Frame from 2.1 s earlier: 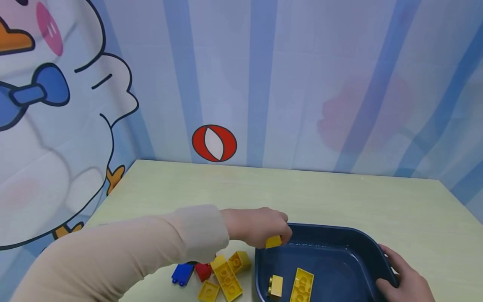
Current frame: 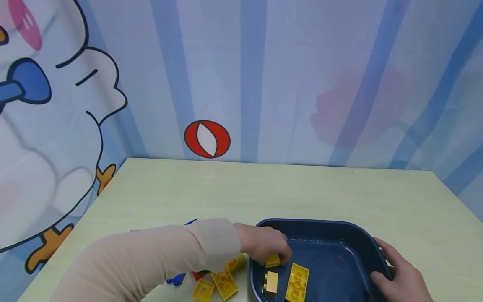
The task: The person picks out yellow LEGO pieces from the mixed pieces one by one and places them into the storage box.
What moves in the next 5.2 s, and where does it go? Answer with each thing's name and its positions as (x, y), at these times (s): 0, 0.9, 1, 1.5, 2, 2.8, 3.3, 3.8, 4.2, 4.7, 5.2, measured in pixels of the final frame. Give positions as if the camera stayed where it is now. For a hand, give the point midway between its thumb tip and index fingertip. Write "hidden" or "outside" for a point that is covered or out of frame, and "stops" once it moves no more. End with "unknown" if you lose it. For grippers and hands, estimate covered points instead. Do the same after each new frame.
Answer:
thick square yellow LEGO brick: (235, 263) (235, 263) (235, 263) (235, 263) (235, 263) (240, 259) (238, 256) (233, 237) (240, 224) (274, 232) (306, 242)
left hand: (270, 255) (268, 248) (267, 246) (250, 232) (240, 243) (247, 257) (242, 254) (237, 235) (246, 223) (275, 229) (305, 239)

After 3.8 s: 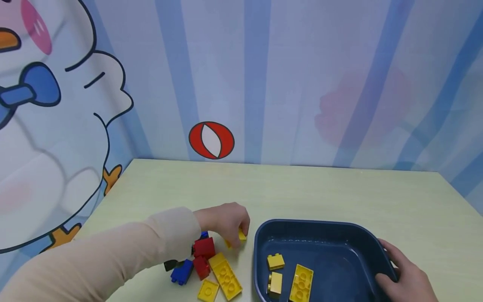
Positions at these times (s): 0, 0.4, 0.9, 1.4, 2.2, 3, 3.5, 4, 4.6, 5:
thick square yellow LEGO brick: (238, 237) (244, 225) (278, 233) (310, 243) (342, 274) (333, 295) (330, 297) stops
left hand: (241, 236) (250, 224) (280, 230) (310, 241) (342, 270) (337, 288) (334, 291) (331, 289) (314, 272) (285, 263)

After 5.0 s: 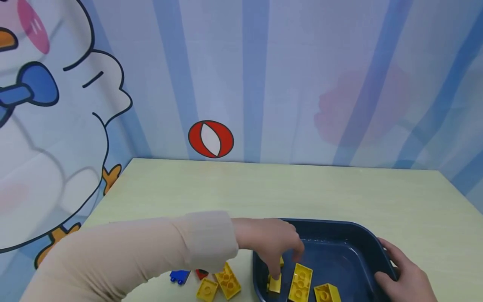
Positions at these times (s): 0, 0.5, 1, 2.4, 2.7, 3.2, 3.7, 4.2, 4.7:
small yellow LEGO brick: (217, 259) (217, 259) (217, 259) (221, 257) (224, 252) (229, 243) (245, 230) (271, 226) (301, 232)
left hand: (283, 262) (257, 253) (225, 251) (224, 257) (227, 252) (229, 242) (244, 230) (269, 227) (295, 231)

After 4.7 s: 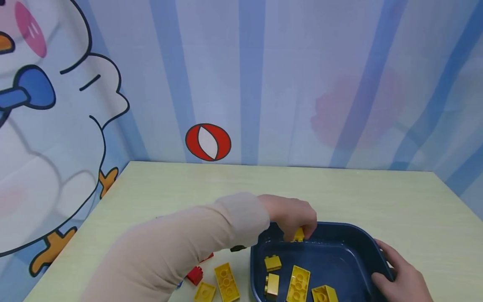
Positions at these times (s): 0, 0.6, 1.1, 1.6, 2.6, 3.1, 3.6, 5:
small yellow LEGO brick: (298, 235) (312, 249) (308, 252) (308, 255) (305, 253) stops
left hand: (292, 234) (305, 245) (301, 247) (300, 248) (285, 239) (240, 248) (223, 262) (221, 294)

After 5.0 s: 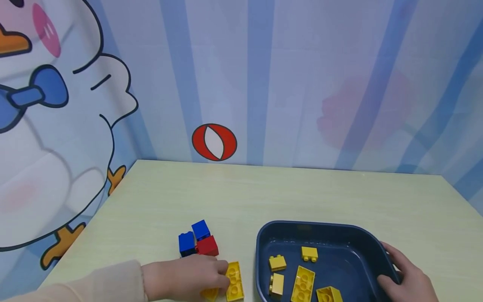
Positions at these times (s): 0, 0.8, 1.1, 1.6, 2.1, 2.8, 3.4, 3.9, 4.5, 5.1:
flat square yellow LEGO piece: (210, 293) (209, 293) (214, 292) (238, 267) (261, 255) (294, 239) (298, 246) (299, 254) (297, 255) (294, 255)
left hand: (226, 292) (225, 293) (226, 290) (242, 266) (263, 254) (289, 240) (293, 245) (291, 252) (289, 253) (288, 250)

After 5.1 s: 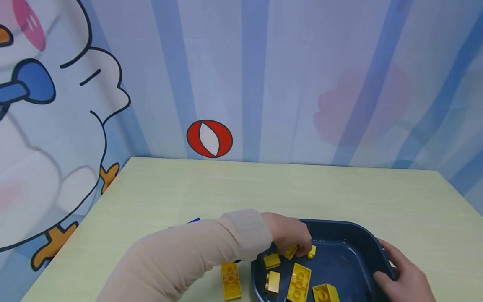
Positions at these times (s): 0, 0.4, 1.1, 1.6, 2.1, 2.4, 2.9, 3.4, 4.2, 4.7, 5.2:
long flat yellow LEGO piece: (231, 280) (231, 280) (231, 280) (231, 280) (231, 280) (231, 280) (232, 283) (231, 283) (232, 248) (243, 229) (271, 232)
left hand: (283, 247) (284, 248) (284, 251) (277, 251) (254, 244) (235, 254) (239, 280) (239, 283) (231, 249) (241, 232) (267, 234)

